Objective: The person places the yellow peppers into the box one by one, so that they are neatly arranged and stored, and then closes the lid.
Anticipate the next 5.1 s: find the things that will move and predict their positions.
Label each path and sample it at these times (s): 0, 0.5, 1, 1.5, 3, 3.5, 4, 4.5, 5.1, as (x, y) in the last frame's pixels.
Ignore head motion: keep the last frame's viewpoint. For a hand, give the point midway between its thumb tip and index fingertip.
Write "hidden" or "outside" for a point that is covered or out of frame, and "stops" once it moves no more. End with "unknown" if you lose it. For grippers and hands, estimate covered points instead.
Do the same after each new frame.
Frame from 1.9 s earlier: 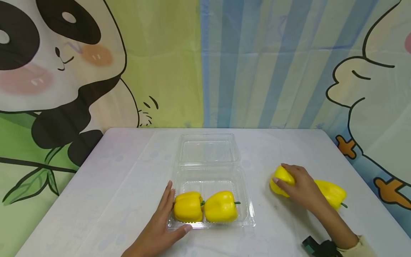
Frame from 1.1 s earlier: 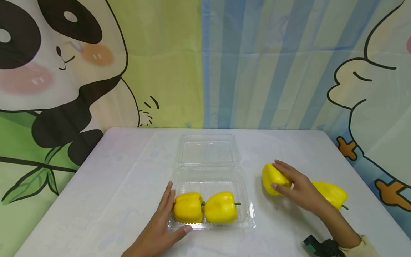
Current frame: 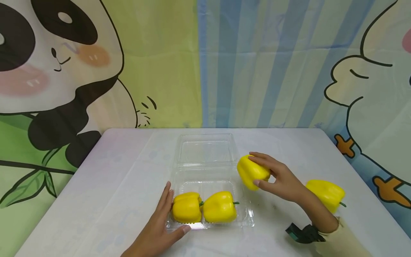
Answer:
yellow bell pepper: (253, 172) (239, 174) (225, 175) (214, 175) (193, 179) (192, 178) (192, 179) (192, 182) (191, 182)
right hand: (250, 170) (235, 174) (222, 176) (213, 176) (193, 177) (192, 176) (192, 176) (191, 182) (191, 180)

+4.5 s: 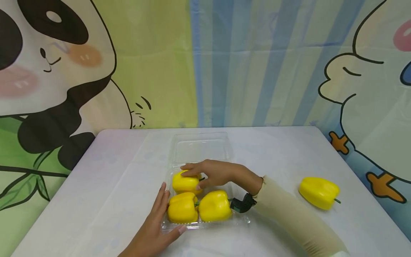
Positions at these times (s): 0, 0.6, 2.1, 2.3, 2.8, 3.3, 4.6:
right hand: (187, 182) (186, 180) (203, 175) (208, 175) (221, 175) (236, 176) (296, 178)

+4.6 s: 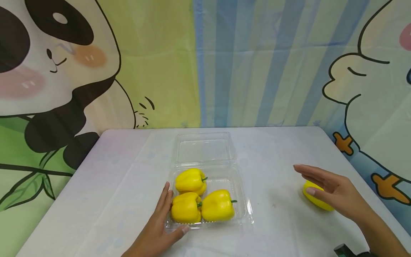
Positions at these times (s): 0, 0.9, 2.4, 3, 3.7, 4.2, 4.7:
yellow bell pepper: (319, 195) (319, 195) (317, 188) (302, 183) (283, 181) (267, 177) (260, 173)
right hand: (300, 179) (334, 187) (324, 185) (310, 180) (289, 178) (275, 174) (268, 169)

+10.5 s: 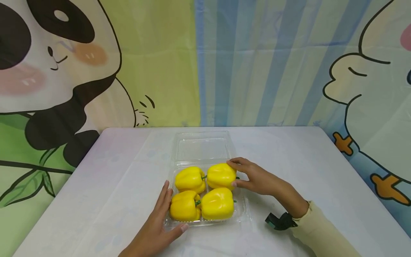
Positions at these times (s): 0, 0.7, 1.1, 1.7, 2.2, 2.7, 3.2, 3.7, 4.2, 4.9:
right hand: (229, 174) (227, 173) (227, 174) (229, 172) (229, 171) (228, 173) (225, 174) (224, 176) (224, 175) (228, 166)

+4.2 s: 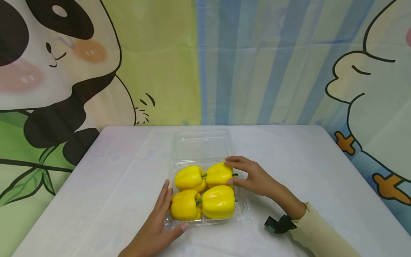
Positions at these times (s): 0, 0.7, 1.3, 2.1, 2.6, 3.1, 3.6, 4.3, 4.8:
clear plastic box lid: (202, 146) (202, 146) (202, 146) (202, 146) (203, 146) (205, 144) (205, 141) (206, 135) (205, 134)
right hand: (225, 174) (230, 165) (238, 150) (232, 140) (230, 141) (232, 138) (233, 137) (238, 133) (242, 134)

